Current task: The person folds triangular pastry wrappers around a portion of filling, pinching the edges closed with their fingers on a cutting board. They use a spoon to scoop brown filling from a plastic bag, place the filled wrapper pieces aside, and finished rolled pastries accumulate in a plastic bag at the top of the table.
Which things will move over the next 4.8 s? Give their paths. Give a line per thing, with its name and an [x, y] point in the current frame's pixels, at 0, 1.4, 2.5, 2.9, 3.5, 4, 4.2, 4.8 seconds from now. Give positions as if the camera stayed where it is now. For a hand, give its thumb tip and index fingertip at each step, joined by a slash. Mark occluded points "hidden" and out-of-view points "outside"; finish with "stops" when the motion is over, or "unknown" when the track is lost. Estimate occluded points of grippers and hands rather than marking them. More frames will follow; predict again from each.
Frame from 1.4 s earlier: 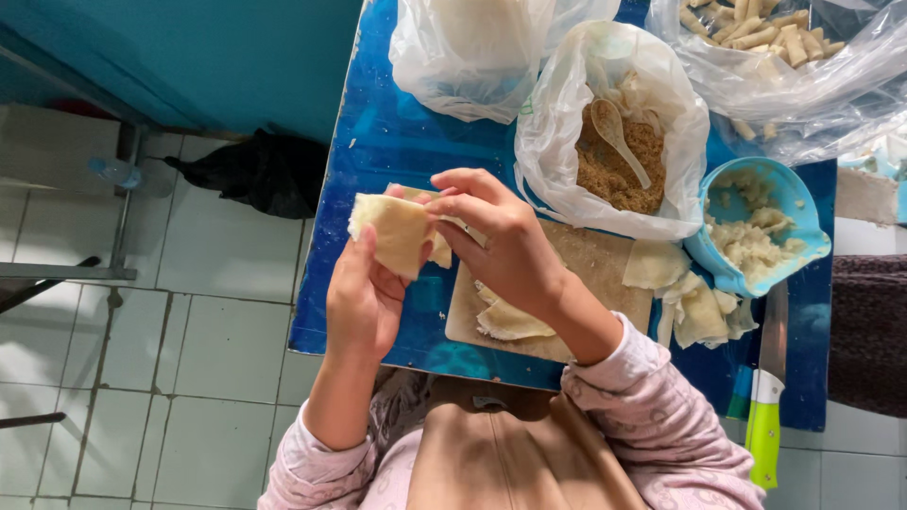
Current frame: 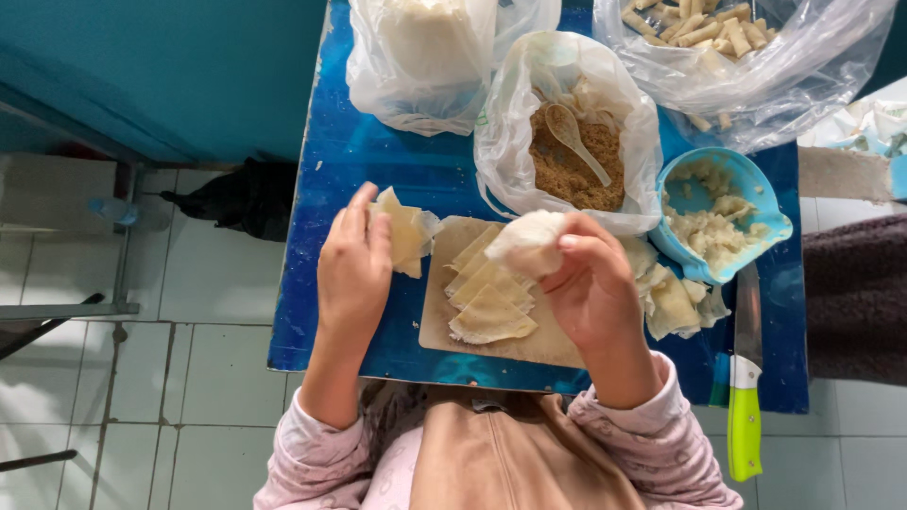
single triangular pastry wrapper: [527, 244] [485, 332] [494, 335] stops
left hand: [383, 210]/[359, 186] [468, 339]/[446, 313] [441, 351]/[440, 337] [445, 349]/[445, 337] [455, 349]/[458, 335] [473, 356]/[480, 329] [476, 359]/[482, 329] [474, 352]/[481, 321]
right hand: [570, 238]/[555, 236] [501, 345]/[512, 328] [673, 278]/[700, 263] [674, 276]/[695, 264] [654, 288]/[676, 271] [566, 342]/[502, 310] [576, 342]/[521, 307] [590, 309]/[534, 274]

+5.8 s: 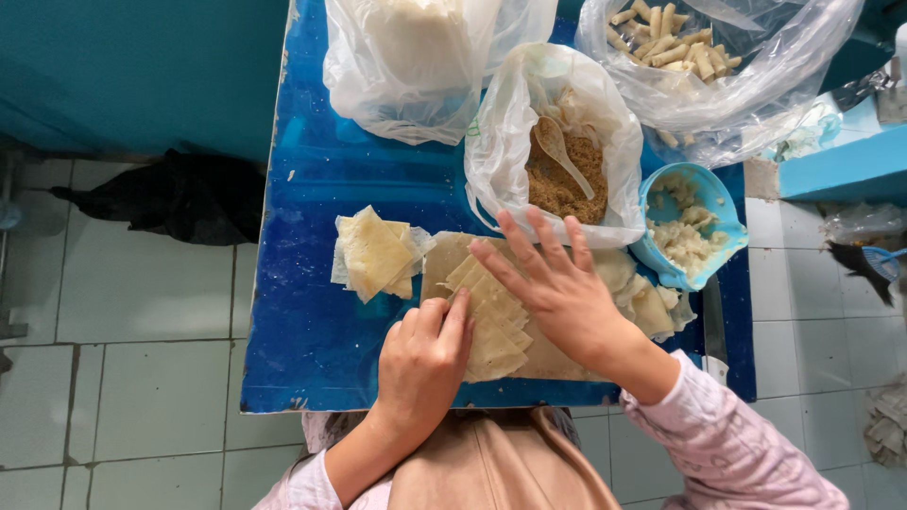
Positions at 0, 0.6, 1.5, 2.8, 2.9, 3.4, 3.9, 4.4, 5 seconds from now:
translucent plastic spoon: [560, 153] [560, 153] [560, 153] [531, 141] [531, 143] [530, 163] [540, 156] [528, 157] [542, 334]
left hand: [468, 324]/[464, 288] [469, 325]/[465, 288] [444, 319]/[444, 304] [510, 352]/[497, 343] [512, 355]/[502, 341] [497, 357]/[501, 346] [492, 356]/[504, 333] [507, 351]/[509, 321] [488, 333]/[497, 291]
right hand: [544, 279]/[480, 243] [549, 286]/[499, 256] [544, 270]/[554, 242] [549, 164]/[558, 160] [552, 165]/[559, 157] [561, 158]/[559, 154] [575, 146]/[568, 144] [571, 156]/[566, 153] [592, 349]/[586, 344]

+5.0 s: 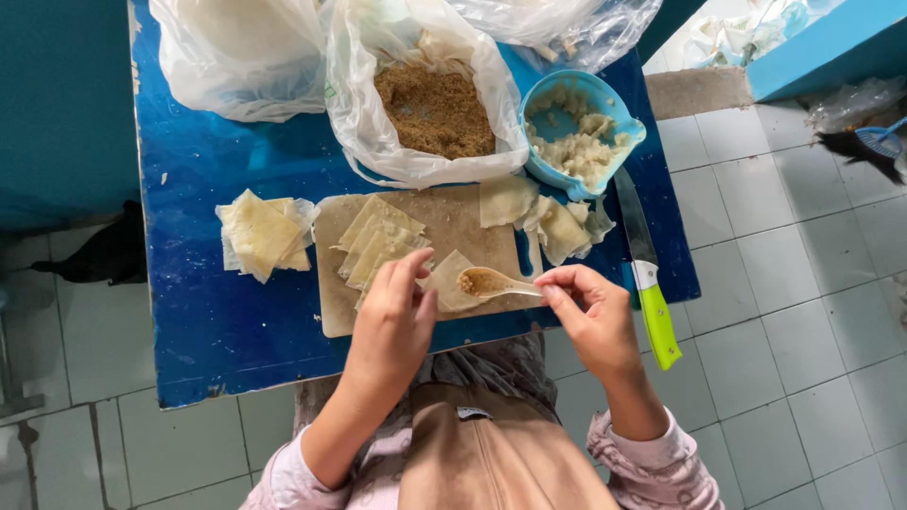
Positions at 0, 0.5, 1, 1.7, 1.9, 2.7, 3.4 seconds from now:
translucent plastic spoon: [495, 285] [478, 292] [430, 98] [426, 85] stops
left hand: [431, 293]/[426, 249] [432, 297]/[424, 257] [430, 295]/[424, 256] [446, 296]/[439, 293] [462, 301]/[457, 298] [451, 326]/[453, 293] [457, 288]/[445, 283]
right hand: [547, 288]/[541, 284] [530, 329]/[519, 309] [492, 185]/[486, 131] [493, 292]/[499, 284] [494, 280]/[487, 267] [488, 321]/[471, 293] [469, 291]/[477, 289]

